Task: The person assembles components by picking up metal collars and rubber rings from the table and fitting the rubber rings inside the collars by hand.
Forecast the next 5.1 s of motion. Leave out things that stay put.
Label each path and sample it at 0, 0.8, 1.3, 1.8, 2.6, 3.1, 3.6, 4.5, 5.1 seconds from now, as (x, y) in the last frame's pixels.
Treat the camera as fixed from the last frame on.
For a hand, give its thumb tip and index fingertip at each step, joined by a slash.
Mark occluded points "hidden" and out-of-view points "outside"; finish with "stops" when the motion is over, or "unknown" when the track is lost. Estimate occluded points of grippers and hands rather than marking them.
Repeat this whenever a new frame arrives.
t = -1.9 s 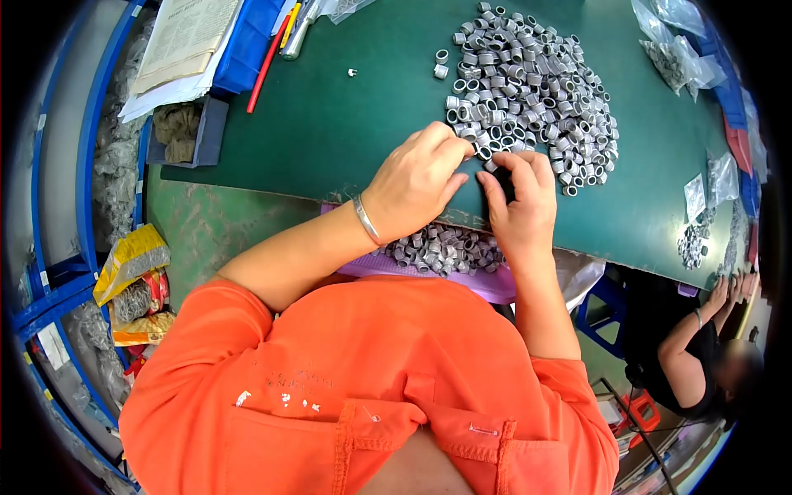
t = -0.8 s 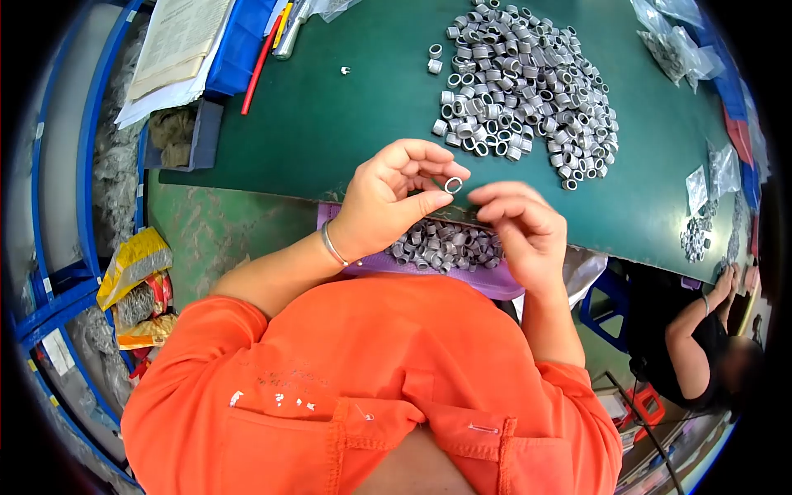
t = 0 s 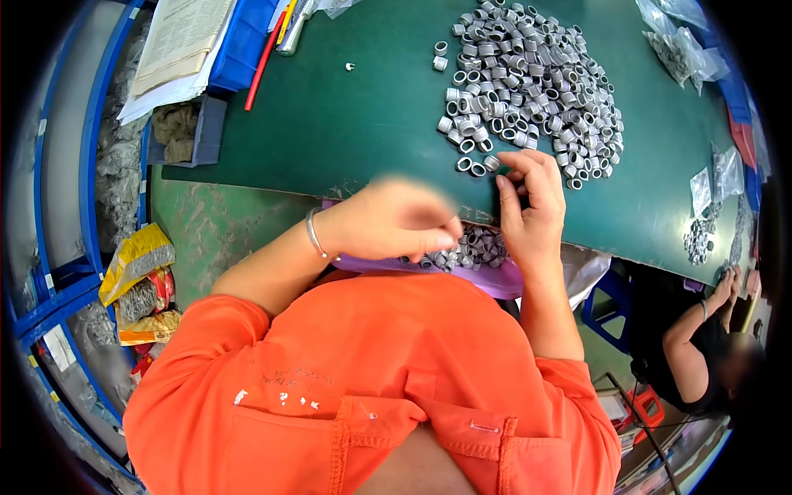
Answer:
grey metal collar: (491, 162) (489, 197) hidden hidden hidden hidden hidden hidden hidden
grey metal collar: (464, 163) (460, 189) (457, 207) (437, 187) (408, 159) (407, 156) (409, 157) (418, 166) (417, 161)
grey metal collar: (478, 170) (478, 170) (478, 170) (482, 182) (499, 174) hidden hidden hidden hidden
grey metal collar: (485, 146) (485, 146) (485, 146) (485, 146) (485, 146) (485, 146) (490, 170) (456, 173) (442, 166)
grey metal collar: (467, 146) (467, 146) (467, 146) (467, 146) (467, 146) (467, 146) (467, 146) (473, 159) (477, 168)
left hand: (450, 232)/(455, 223) (456, 199)/(465, 180) (447, 198)/(462, 192) (463, 193)/(465, 178) (433, 169)/(436, 157) (431, 163)/(434, 155) (432, 165)/(436, 156) (445, 173)/(448, 162) (437, 174)/(447, 156)
right hand: (508, 177)/(506, 161) (491, 206)/(490, 179) (497, 221)/(501, 219) (480, 191)/(487, 174) (492, 183)/(501, 160) (500, 202)/(500, 202) (490, 180)/(494, 159) (475, 178)/(476, 154) (479, 176)/(490, 139)

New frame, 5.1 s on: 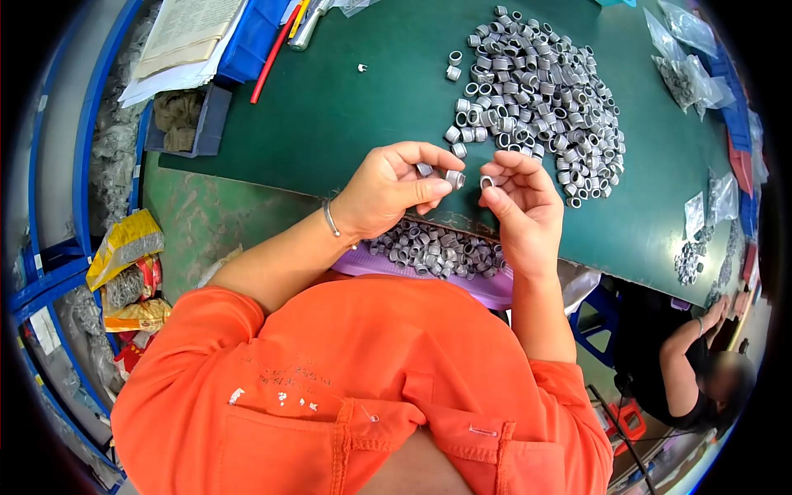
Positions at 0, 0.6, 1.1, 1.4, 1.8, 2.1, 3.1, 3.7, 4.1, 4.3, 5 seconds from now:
grey metal collar: (424, 170) (421, 182) (414, 200) hidden hidden hidden hidden hidden hidden hidden hidden
grey metal collar: (454, 179) (448, 199) hidden hidden hidden hidden hidden hidden hidden hidden hidden
grey metal collar: (486, 183) (486, 204) hidden hidden hidden hidden hidden hidden hidden hidden hidden
grey metal collar: (459, 150) (459, 150) (466, 160) (497, 193) (462, 237) hidden hidden hidden hidden hidden hidden
grey metal collar: hidden hidden hidden hidden hidden hidden (489, 188) (489, 188) (489, 188) (491, 191) (460, 205)
left hand: (444, 185)/(455, 167) (443, 207)/(445, 193) (444, 222)/(436, 216) (511, 384)/(513, 381) outside outside outside outside (491, 231)/(485, 229) (433, 182)/(432, 176) (455, 211)/(458, 195)
right hand: (485, 190)/(498, 154) (491, 198)/(493, 189) (473, 167)/(472, 150) (498, 193)/(499, 181) (480, 220)/(471, 222) (464, 140)/(461, 112) (531, 189)/(535, 176) (526, 206)/(520, 190) (501, 212)/(509, 197) (486, 201)/(499, 183) (502, 188)/(508, 175)

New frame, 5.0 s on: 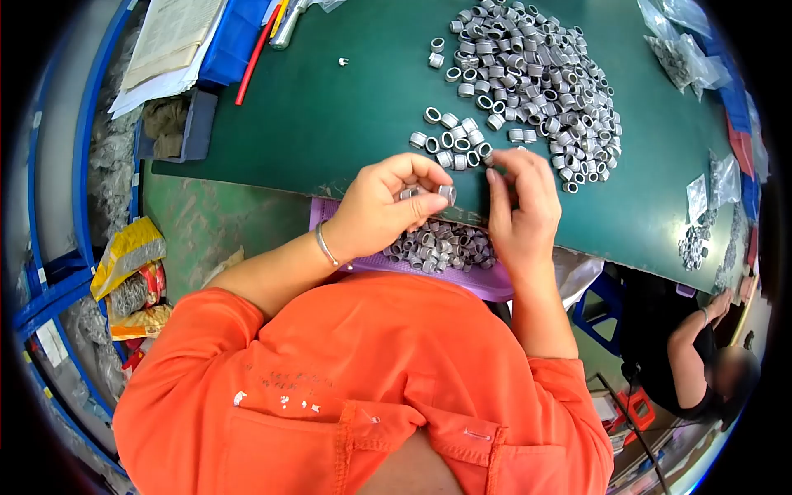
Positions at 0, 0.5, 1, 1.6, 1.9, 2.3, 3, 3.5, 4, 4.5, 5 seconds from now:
grey metal collar: (490, 161) (483, 194) hidden hidden hidden hidden hidden hidden hidden hidden hidden
grey metal collar: (484, 150) (484, 150) (484, 149) (492, 184) (458, 231) hidden hidden hidden hidden hidden hidden
grey metal collar: (445, 158) (445, 158) (445, 158) (433, 178) (427, 180) hidden hidden hidden hidden hidden hidden
grey metal collar: (460, 161) (460, 161) (460, 161) (460, 161) (460, 161) (456, 166) (458, 180) (456, 196) (401, 159) (391, 161) (389, 159)
grey metal collar: (473, 158) (473, 158) (473, 158) (473, 158) (473, 158) (483, 174) (494, 176) (476, 204) (488, 204) hidden hidden
grey metal collar: (475, 137) (475, 137) (475, 137) (475, 137) (475, 137) (475, 137) (475, 137) (475, 137) (475, 137) (473, 141) (494, 173)
left hand: (442, 200)/(445, 184) (440, 198)/(448, 189) (434, 200)/(439, 190) (432, 184)/(437, 171) (420, 184)/(428, 169) (445, 178)/(456, 156) (443, 171)/(451, 173) (443, 192)/(445, 188) (393, 159)/(401, 145) (383, 156)/(400, 146) (382, 154)/(397, 145)
right hand: (492, 175)/(497, 161) (496, 199)/(485, 180) (500, 171)/(492, 157) (502, 189)/(491, 171) (486, 200)/(480, 195) (485, 185)/(488, 163) (496, 182)/(497, 159) (482, 215)/(479, 190) (491, 216)/(487, 192) (480, 152)/(480, 133) (499, 184)/(502, 162)

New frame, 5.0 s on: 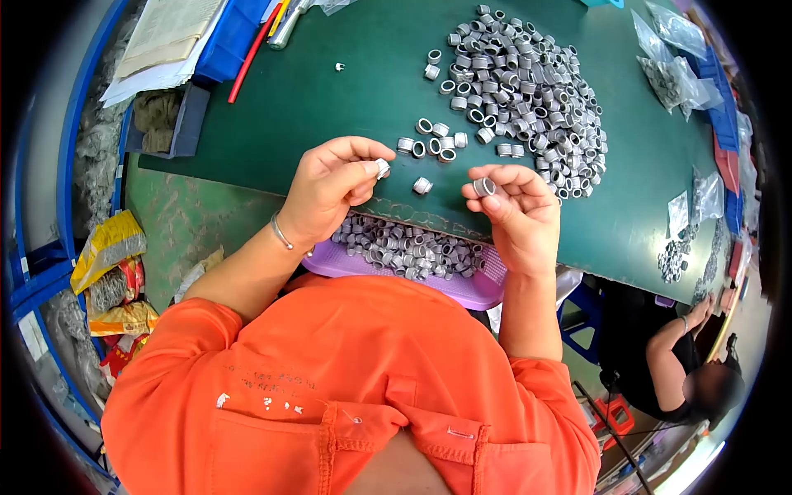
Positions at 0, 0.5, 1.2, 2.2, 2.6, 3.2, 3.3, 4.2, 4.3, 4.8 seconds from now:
grey metal collar: (447, 155) (450, 161) (448, 221) hidden hidden hidden hidden hidden hidden hidden
grey metal collar: (422, 186) (422, 186) (422, 186) (456, 195) hidden hidden hidden hidden hidden hidden
grey metal collar: (460, 140) (460, 140) (460, 140) (460, 140) (460, 141) (444, 218) hidden hidden hidden hidden
grey metal collar: (434, 146) (434, 146) (434, 146) (434, 146) (434, 146) (434, 146) (434, 146) (473, 179) (472, 183) (449, 180)
left hand: (374, 163)/(390, 155) (370, 164)/(387, 154) (370, 165)/(387, 154) (371, 166)/(385, 155) (371, 167)/(385, 156) (369, 167)/(386, 154) (369, 167)/(386, 154) (369, 167)/(386, 157) (369, 167)/(386, 157) (388, 181)/(395, 171)
right hand: (486, 198)/(491, 176) (452, 170)/(455, 153) (455, 232)/(455, 221) (469, 197)/(452, 182) (467, 152)/(463, 128) (445, 230)/(448, 217) (434, 247)/(429, 233) (487, 174)/(476, 165) (486, 181)/(477, 172) (456, 183)/(450, 166)

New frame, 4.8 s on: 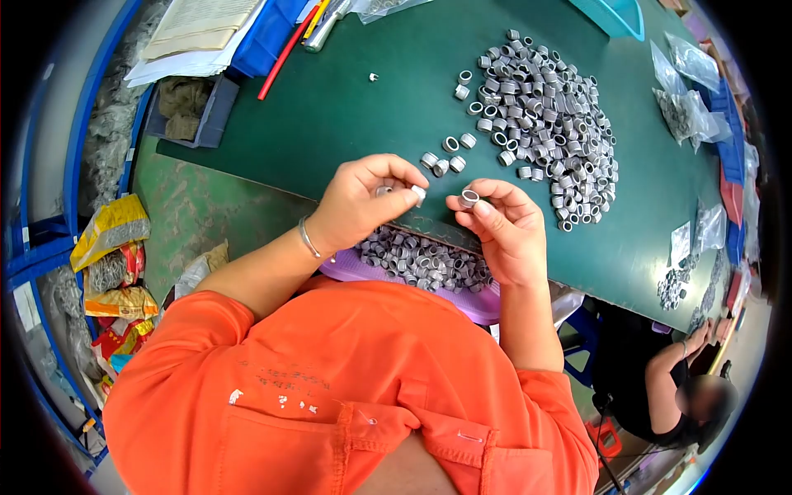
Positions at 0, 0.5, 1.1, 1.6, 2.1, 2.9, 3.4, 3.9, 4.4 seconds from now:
grey metal collar: (469, 198) (449, 203) (442, 200) (443, 202) hidden hidden hidden hidden hidden
grey metal collar: (457, 163) (457, 163) (467, 179) (476, 193) (486, 197) hidden hidden hidden hidden
grey metal collar: (441, 167) (441, 167) (441, 167) (441, 167) (441, 167) (454, 184) (436, 187) stops
grey metal collar: (385, 192) (397, 203) (396, 203) (397, 203) (372, 160) (354, 152) (384, 186) stops
left hand: (414, 194)/(422, 185) (436, 213)/(435, 200) (434, 208)/(428, 197) (433, 210)/(428, 199) (365, 139)/(382, 143) (387, 153)/(380, 163) (425, 194)/(423, 179) (420, 197)/(424, 178) (421, 196)/(416, 184)
right hand: (479, 201)/(474, 185) (459, 210)/(460, 197) (457, 182)/(458, 166) (481, 193)/(476, 179) (489, 197)/(484, 185) (454, 192)/(461, 172) (441, 198)/(462, 160) (440, 190)/(438, 178) (441, 201)/(462, 176)

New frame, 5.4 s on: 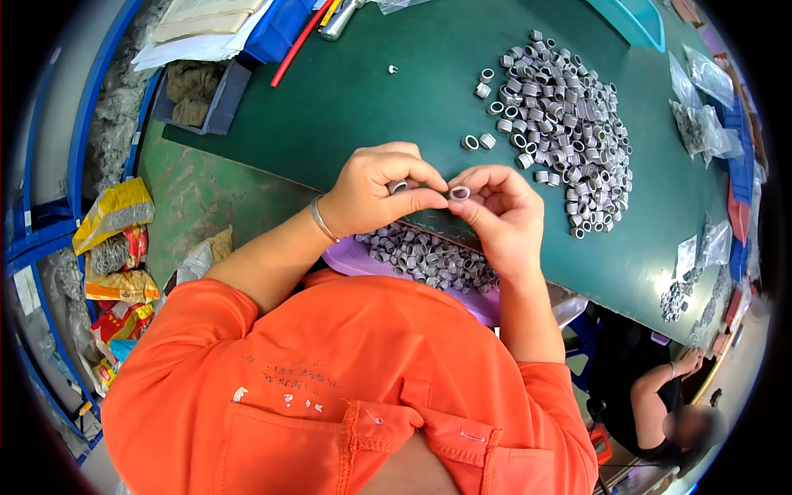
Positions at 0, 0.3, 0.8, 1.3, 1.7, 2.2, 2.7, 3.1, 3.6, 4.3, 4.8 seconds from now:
grey metal collar: (470, 142) (470, 142) (470, 157) (469, 172) (468, 185) (456, 181) (448, 194) (445, 189) (444, 191) hidden hidden
grey metal collar: (488, 141) (488, 141) (488, 141) (488, 141) (488, 141) (488, 141) (488, 141) (478, 157) (466, 176) (482, 187) (471, 229)
grey metal collar: (398, 188) (390, 178) (396, 179) (387, 170) (392, 176) (400, 184) (404, 188) (401, 186) (400, 188) (390, 159) (381, 136)
left hand: (434, 192)/(432, 182) (434, 179)/(429, 177) (437, 176)/(431, 175) (431, 165)/(423, 165) (434, 175)/(429, 170) (438, 185)/(440, 178) (440, 204)/(447, 180) (439, 199)/(439, 181) (441, 199)/(443, 183) (395, 132)/(400, 129) (401, 134)/(401, 140)
right hand: (454, 204)/(460, 186) (459, 210)/(459, 191) (469, 172)/(471, 158) (433, 189)/(438, 169) (453, 198)/(486, 161) (453, 196)/(498, 161) (464, 187)/(453, 185) (481, 176)/(473, 151) (468, 181)/(474, 166) (478, 199)/(514, 164) (485, 232)/(481, 212)

